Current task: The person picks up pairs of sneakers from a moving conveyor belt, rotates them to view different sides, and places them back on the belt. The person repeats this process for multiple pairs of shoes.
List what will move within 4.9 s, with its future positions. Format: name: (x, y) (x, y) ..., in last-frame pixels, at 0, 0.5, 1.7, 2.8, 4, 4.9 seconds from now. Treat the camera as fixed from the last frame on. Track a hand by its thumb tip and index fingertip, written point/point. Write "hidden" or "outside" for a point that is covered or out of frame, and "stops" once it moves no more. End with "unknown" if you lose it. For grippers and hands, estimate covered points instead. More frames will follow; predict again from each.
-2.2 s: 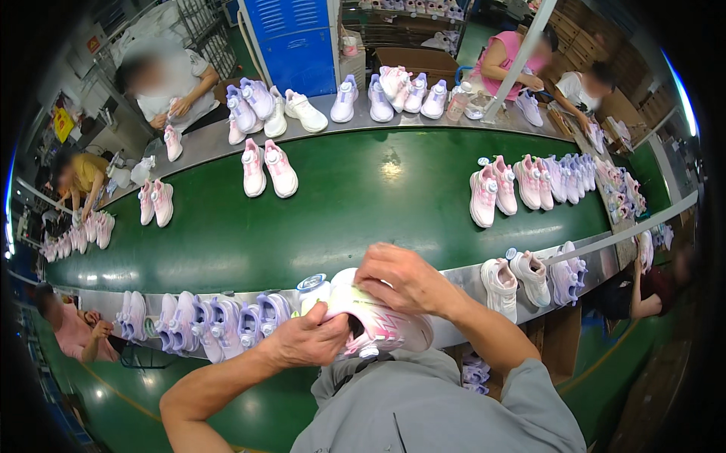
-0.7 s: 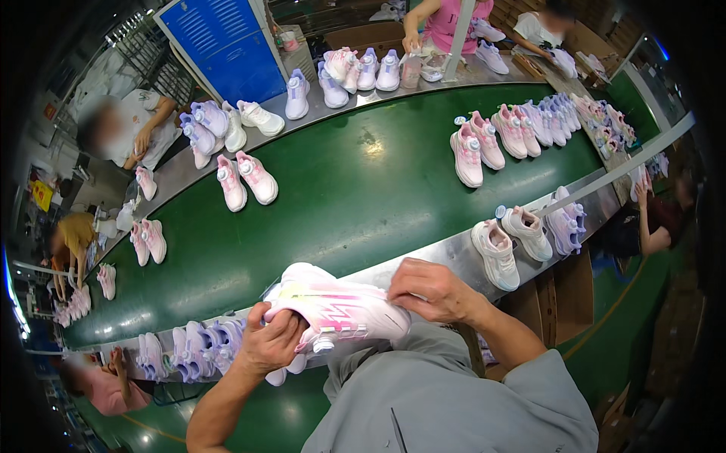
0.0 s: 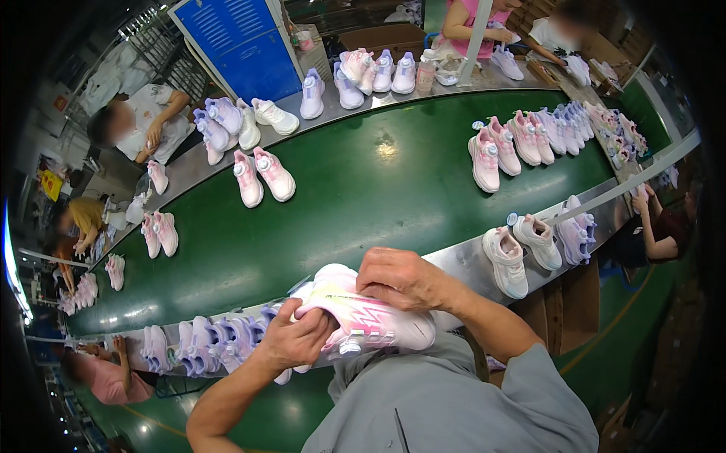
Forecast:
pair of pink and white sneakers: (363, 315) (366, 251) (444, 164) stops
pair of pink and white sneakers: (263, 177) (263, 177) (270, 185) (327, 204) (354, 237) (342, 267)
small white wiping pad: hidden (430, 293) (426, 294) (424, 300) (405, 292) (390, 288)
left hand: (324, 322)/(328, 316) (335, 264)/(339, 252) (308, 171)/(296, 158) (291, 185)/(293, 183) (336, 256)/(337, 255) (327, 315)/(328, 308)
right hand: (369, 293)/(367, 289) (434, 294)/(432, 292) (428, 295)/(429, 294) (422, 298)/(420, 297) (410, 301)/(408, 300) (392, 284)/(391, 280)

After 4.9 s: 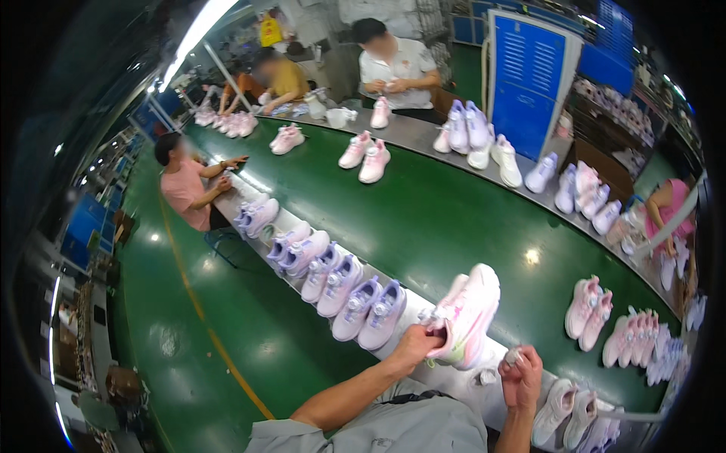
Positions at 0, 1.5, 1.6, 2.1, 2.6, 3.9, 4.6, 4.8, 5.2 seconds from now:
pair of pink and white sneakers: (463, 317) (454, 320) (455, 321) (471, 324) (452, 337) (460, 312) (459, 313) (455, 318) (454, 330)
small white wiping pad: (513, 357) (475, 340) (489, 327) hidden hidden hidden hidden (482, 315) (506, 292)
left hand: (442, 337)/(444, 334) (428, 350)/(436, 341) (429, 351)/(436, 343) (436, 346)/(440, 342) (423, 362)/(425, 355) (442, 332)/(445, 329) (439, 335)/(442, 328) (433, 340)/(438, 335) (420, 348)/(427, 343)
right hand: (518, 355)/(518, 352) (477, 346)/(480, 342) (492, 333)/(496, 329) (516, 310)/(518, 308) (497, 321)/(499, 321) (461, 351)/(464, 347) (472, 338)/(475, 335) (486, 317)/(489, 315) (511, 296)/(513, 295)

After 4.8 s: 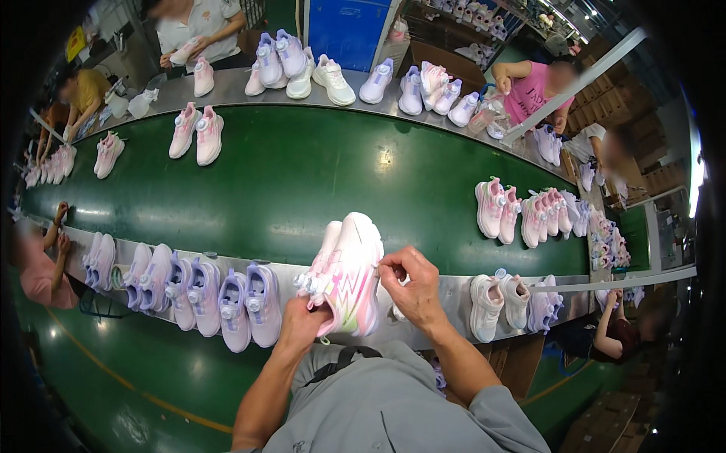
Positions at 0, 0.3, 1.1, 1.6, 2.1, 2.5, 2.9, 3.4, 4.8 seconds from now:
pair of pink and white sneakers: (344, 275) (349, 288) (344, 299) (345, 303) (360, 320) (350, 309) (343, 301) (346, 287) (468, 206)
small white wiping pad: (377, 268) (394, 232) hidden hidden hidden hidden hidden hidden (417, 324)
left hand: (332, 310)/(334, 300) (324, 324)/(328, 315) (315, 311)/(319, 300) (317, 319)/(315, 317) (326, 323)/(326, 321) (319, 312)/(319, 310) (303, 302)/(309, 296) (308, 288)/(320, 275) (457, 196)/(462, 193)
right hand: (383, 268)/(385, 264) (402, 234)/(404, 232) (367, 284)/(364, 276) (371, 294)/(370, 288) (355, 266)/(356, 265) (380, 285)/(379, 278) (412, 319)/(411, 313) (409, 316)/(409, 311) (421, 325)/(419, 326)

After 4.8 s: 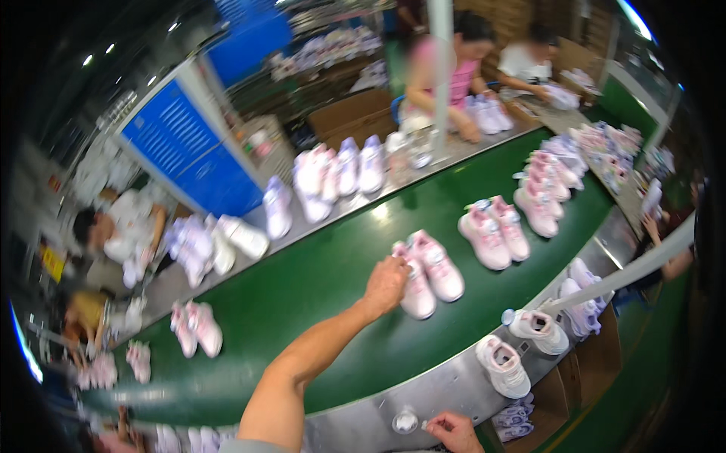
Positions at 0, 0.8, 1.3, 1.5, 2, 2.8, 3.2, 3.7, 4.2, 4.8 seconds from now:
pair of pink and white sneakers: (428, 275) (449, 261) stops
pair of pink and white sneakers: (197, 328) (197, 328) (216, 332) (215, 335) (181, 347) (181, 347) (181, 347) (181, 347) (193, 341) (221, 358)
small white wiping pad: (425, 426) (376, 436) (367, 434) (374, 434) (377, 435) (420, 439) (425, 417) (386, 439) (375, 439) (383, 440)
left hand: (406, 280)/(409, 271) (205, 341)/(196, 307) (212, 337)/(212, 325) (200, 320)/(197, 312) (317, 440)/(318, 427) (353, 451)/(350, 438) (252, 409)/(241, 399) (179, 352)/(173, 339) (183, 336)/(181, 325) (209, 342)/(210, 332)
right hand: (428, 426)/(430, 426) (378, 437)/(382, 437) (369, 433)/(372, 435) (376, 435)/(377, 436) (379, 436)/(384, 435) (422, 440)/(426, 438) (429, 419)/(434, 417) (386, 438)/(393, 437) (376, 440)/(381, 439) (385, 441)/(386, 441)

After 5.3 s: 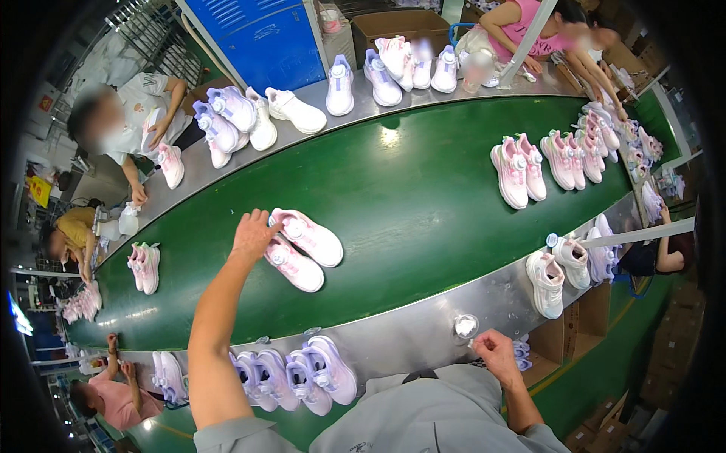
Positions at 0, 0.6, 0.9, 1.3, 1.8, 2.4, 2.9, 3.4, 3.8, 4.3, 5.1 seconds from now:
pair of pink and white sneakers: (302, 249) (351, 276) (352, 275) (368, 283) (407, 309) (397, 313) (399, 321) (402, 325) (405, 331) (403, 321) (399, 309)
small white wiping pad: (471, 344) (464, 330) (457, 322) (466, 327) (439, 337) (428, 344) (432, 330) (435, 315) (437, 302) hidden hidden
left hand: (267, 236)/(276, 227) (333, 299)/(322, 296) (334, 302)/(329, 293) (357, 302)/(350, 302) (395, 342)/(396, 325) (394, 348)/(393, 330) (394, 356)/(395, 336) (394, 361)/(395, 341) (393, 367)/(397, 352) (395, 352)/(397, 339) (399, 334)/(398, 319)
right hand: (474, 345)/(475, 346) (466, 333)/(468, 331) (462, 326)/(460, 326) (467, 327)/(469, 325) (443, 335)/(439, 328) (435, 343)/(437, 339) (436, 347)/(437, 343) (438, 353)/(438, 351) (445, 304)/(444, 299) (433, 347)/(433, 344) (433, 338)/(434, 334)

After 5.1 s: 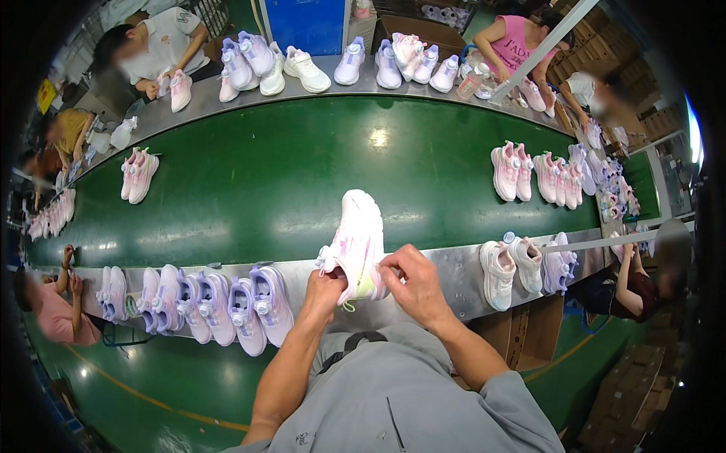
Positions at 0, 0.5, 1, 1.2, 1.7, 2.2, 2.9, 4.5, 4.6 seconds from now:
pair of pink and white sneakers: (356, 246) (352, 248) (356, 264) (340, 258) (349, 287) (351, 289) (359, 299) (352, 290) (353, 289)
small white wiping pad: hidden hidden (393, 217) (422, 213) hidden hidden hidden hidden hidden
left hand: (350, 273)/(353, 261) (349, 275)/(352, 266) (340, 297)/(338, 282) (316, 286)/(317, 269) (312, 300)/(318, 288) (315, 302)/(321, 292) (323, 309)/(327, 301) (314, 290)/(320, 288) (317, 294)/(324, 291)
right hand: (384, 271)/(386, 266) (380, 292)/(381, 288) (401, 222)/(401, 218) (423, 215)/(423, 214) (351, 255)/(349, 249) (352, 261)/(350, 255) (345, 251)/(348, 248) (405, 296)/(405, 291) (402, 294)/(403, 289)

